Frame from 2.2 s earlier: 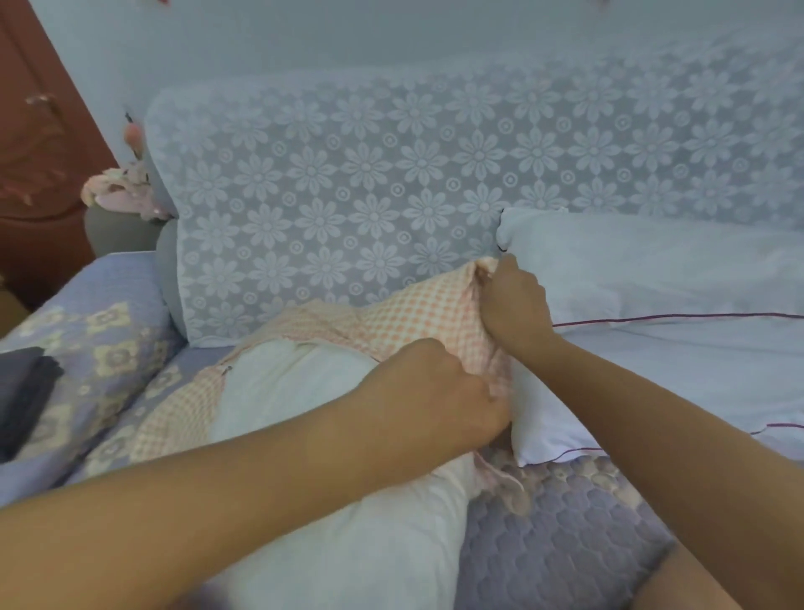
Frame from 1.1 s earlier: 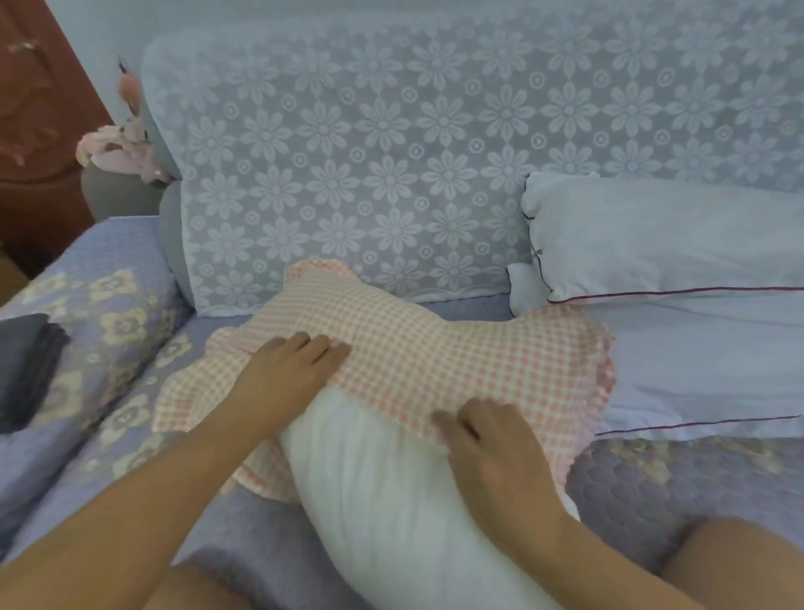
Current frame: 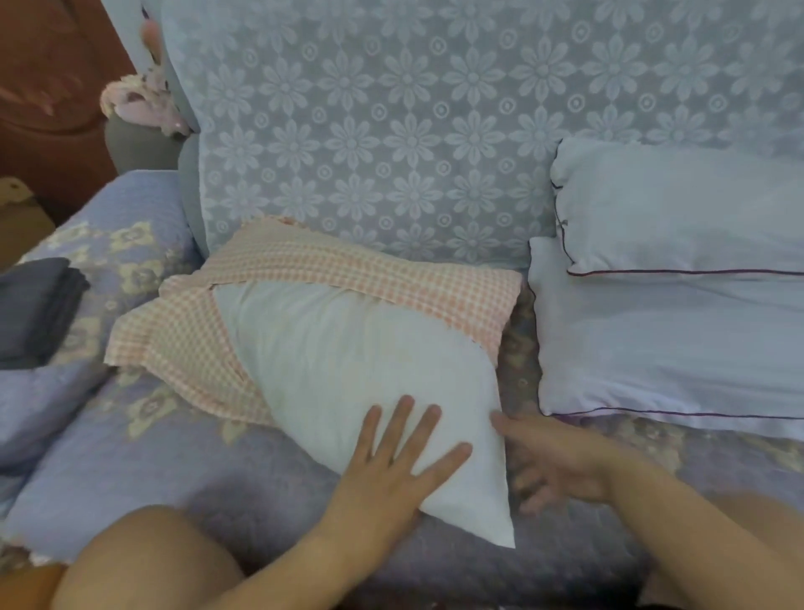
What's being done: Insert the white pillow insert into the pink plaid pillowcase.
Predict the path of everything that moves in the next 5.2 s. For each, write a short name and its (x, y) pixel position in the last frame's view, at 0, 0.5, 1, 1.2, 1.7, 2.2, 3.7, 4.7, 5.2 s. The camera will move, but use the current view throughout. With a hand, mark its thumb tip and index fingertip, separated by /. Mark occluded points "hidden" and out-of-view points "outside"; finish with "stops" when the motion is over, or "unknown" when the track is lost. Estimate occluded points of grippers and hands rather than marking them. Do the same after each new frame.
pink plaid pillowcase: (327, 274) (320, 331) (301, 328) (296, 325) (308, 317) (321, 335) (349, 359) (352, 354) (359, 351)
white pillow insert: (371, 377) (353, 313) (341, 310) (329, 323) (348, 310) (353, 316) (361, 326) (356, 330) (364, 341)
left hand: (417, 512)/(457, 441) (372, 277)/(349, 254) (364, 282)/(379, 265) (408, 335)/(371, 288) (405, 323)/(397, 265) (386, 352)/(415, 283) (446, 398)/(450, 357) (426, 383)/(440, 382) (464, 435)/(453, 423)
right hand: (486, 412)/(479, 435) (520, 376)/(512, 360) (436, 358)/(424, 350) (429, 369)/(430, 367) (456, 402)/(482, 405) (448, 443)/(456, 437) (488, 449)/(491, 448) (507, 485)/(494, 483) (499, 455)/(496, 468)

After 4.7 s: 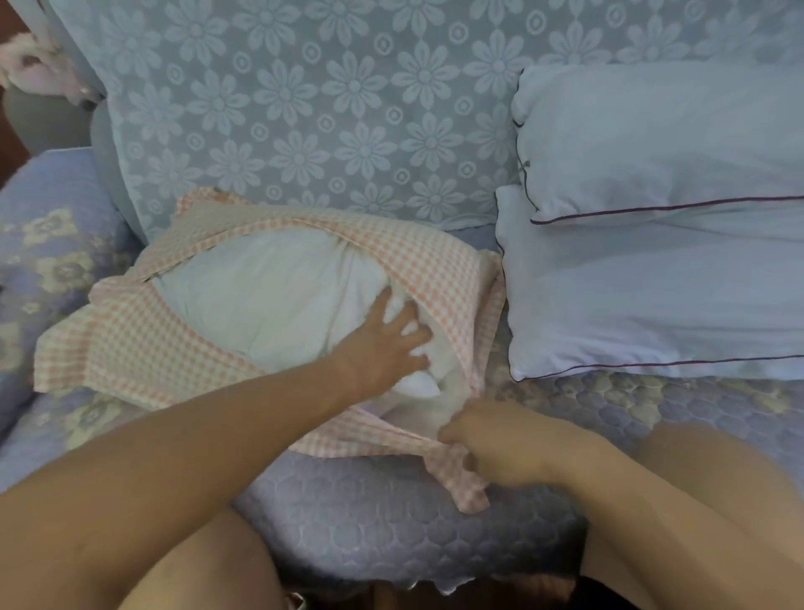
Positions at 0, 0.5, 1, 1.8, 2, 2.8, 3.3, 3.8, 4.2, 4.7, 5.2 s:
pink plaid pillowcase: (295, 337) (301, 333) (300, 342) (268, 363) (247, 368) (267, 387) (274, 378) (284, 376) (284, 359) (277, 361) (256, 366)
white pillow insert: (308, 308) (309, 320) (293, 310) (300, 324) (308, 362) (268, 336) (249, 339) (247, 340) (313, 287) (312, 314) (317, 338)
left hand: (390, 358)/(406, 354) (429, 411)/(418, 399) (438, 337)/(431, 377) (214, 429)/(205, 449) (317, 474)/(285, 486) (212, 373)/(239, 348) (429, 349)/(432, 336) (411, 368)/(384, 377) (296, 286)/(290, 291) (298, 320)/(297, 315) (273, 320)/(282, 317)
right hand: (477, 459)/(463, 460) (468, 429)/(464, 444) (432, 364)/(435, 368) (241, 412)/(244, 373) (306, 409)/(266, 362) (421, 333)/(445, 358) (428, 337)/(428, 356) (434, 329)/(435, 348) (421, 362)/(421, 350) (400, 323)/(394, 322) (290, 390)/(308, 355)

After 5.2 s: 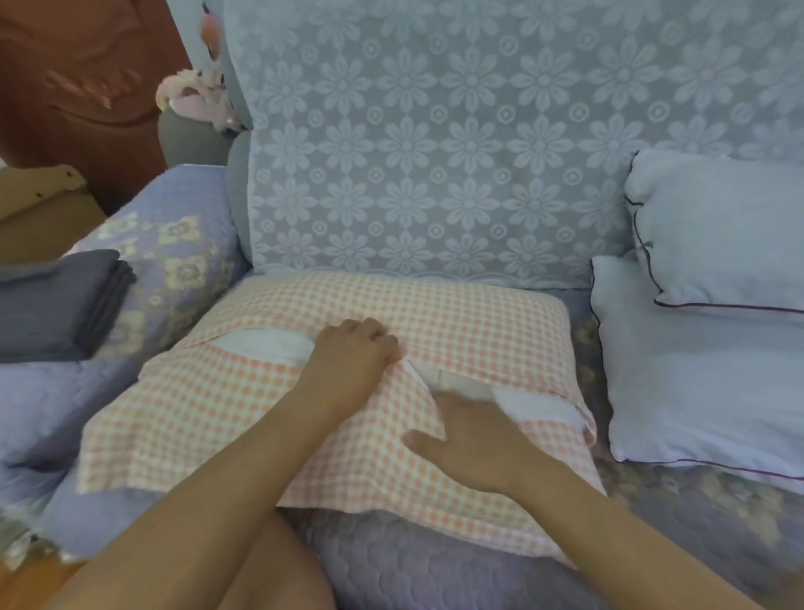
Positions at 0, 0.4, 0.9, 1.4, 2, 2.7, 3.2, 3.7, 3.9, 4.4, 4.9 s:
pink plaid pillowcase: (364, 396) (368, 390) (358, 380) (370, 384) (385, 390) (366, 384) (390, 382) (380, 384) (378, 412) (375, 417) (342, 427)
white pillow insert: (427, 380) (300, 355) (320, 326) (376, 344) (386, 356) (365, 347) (469, 361) (417, 359) (423, 375) (414, 377) (364, 389)
left hand: (384, 354)/(390, 352) (374, 356)/(389, 342) (414, 333)/(424, 329) (358, 351)/(353, 343) (320, 323)/(317, 340) (281, 332)/(273, 332) (302, 345)/(278, 335) (215, 352)/(190, 347) (218, 435)/(196, 426) (203, 406)/(205, 413) (184, 400)/(189, 409)
right hand: (402, 428)/(410, 393) (513, 352)/(526, 372) (548, 365)/(552, 389) (420, 360)/(421, 350) (420, 368)/(418, 357) (451, 363)/(449, 367) (321, 353)/(309, 333) (317, 373)/(318, 366) (307, 405)/(337, 411) (311, 412)/(314, 400) (196, 431)/(221, 407)

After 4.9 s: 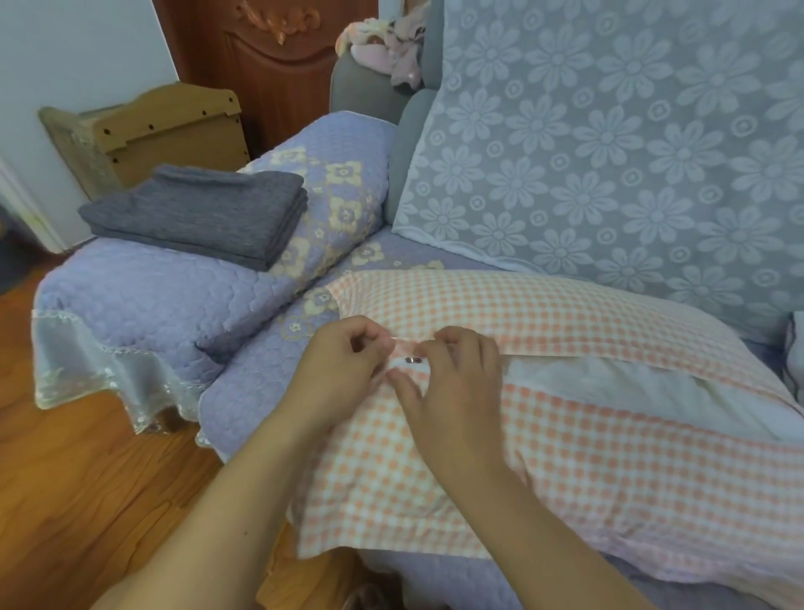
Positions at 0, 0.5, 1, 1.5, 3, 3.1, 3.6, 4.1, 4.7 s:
white pillow insert: (590, 384) (618, 388) (624, 388) (620, 385) (622, 389) (624, 389) (625, 385) (622, 382) (682, 390)
left hand: (388, 337)/(393, 347) (407, 355)/(409, 349) (385, 328)/(388, 329) (405, 317)/(410, 327) (413, 339)/(425, 333) (406, 336)/(423, 333) (385, 317)/(401, 305) (396, 312)/(407, 305) (374, 308)/(382, 301)
right hand: (396, 371)/(417, 355) (433, 343)/(434, 349) (442, 320)/(444, 331) (433, 324)/(436, 328) (429, 322)/(431, 324) (428, 322)/(432, 323) (425, 299)/(422, 311) (420, 305)/(418, 305) (548, 304)/(560, 308)

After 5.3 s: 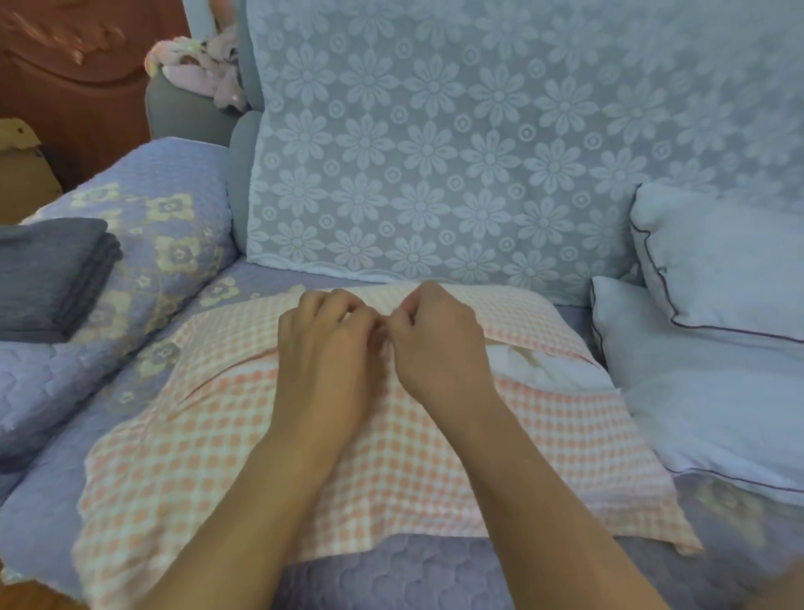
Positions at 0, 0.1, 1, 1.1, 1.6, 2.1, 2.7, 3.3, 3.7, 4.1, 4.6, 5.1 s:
pink plaid pillowcase: (383, 415) (381, 416) (385, 415) (387, 410) (440, 396) (485, 400) (490, 403) (450, 395) (445, 407) (445, 411) (454, 416) (433, 403)
white pillow insert: (534, 370) (538, 373) hidden hidden hidden hidden (599, 393) (547, 392) (555, 408) (562, 406) (585, 423) hidden
left hand: (371, 325)/(374, 331) (369, 337)/(376, 338) (379, 364)/(386, 345) (440, 363)/(437, 324) (480, 352)/(503, 359) (594, 385)/(592, 374) (558, 404)/(547, 386) (466, 354)/(470, 356) (494, 390)/(479, 373) (513, 354)/(497, 381) (571, 407)/(565, 399) (581, 456)/(566, 420)
right hand: (406, 305)/(407, 316) (416, 314)/(418, 325) (558, 358)/(555, 366) (559, 357)/(555, 366) (607, 379)/(613, 386) (640, 382)/(642, 394) (628, 418)/(624, 393) (588, 452)/(565, 427) (589, 437)/(586, 419) (592, 411)/(591, 423) (587, 394)/(578, 407) (589, 397)/(596, 422)

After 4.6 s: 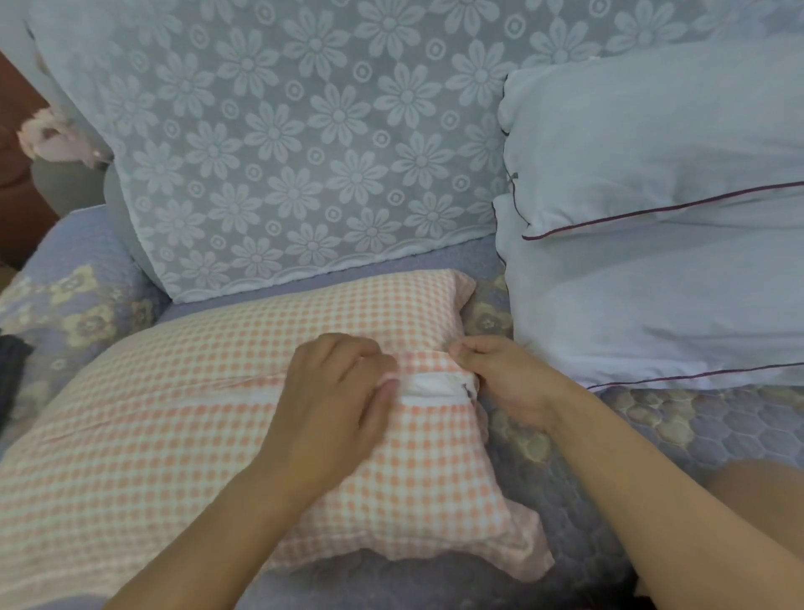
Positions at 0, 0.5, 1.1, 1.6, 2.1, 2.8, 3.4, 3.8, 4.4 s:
pink plaid pillowcase: (264, 428) (271, 412) (260, 415) (253, 418) (249, 413) (246, 423) (258, 416) stops
left hand: (387, 378)/(392, 369) (447, 414)/(442, 376) (327, 388)/(326, 387) (345, 376)/(350, 338) (334, 343)/(342, 340) (326, 365)/(335, 375) (400, 342)/(408, 343) (443, 372)/(447, 376) (400, 361)/(412, 356)
right hand: (445, 347)/(433, 365) (458, 346)/(466, 371) (380, 380)/(403, 393) (376, 365)/(384, 376) (389, 364)/(385, 357) (458, 356)/(463, 377) (415, 359)/(413, 373) (450, 364)/(442, 377) (437, 372)/(445, 358)

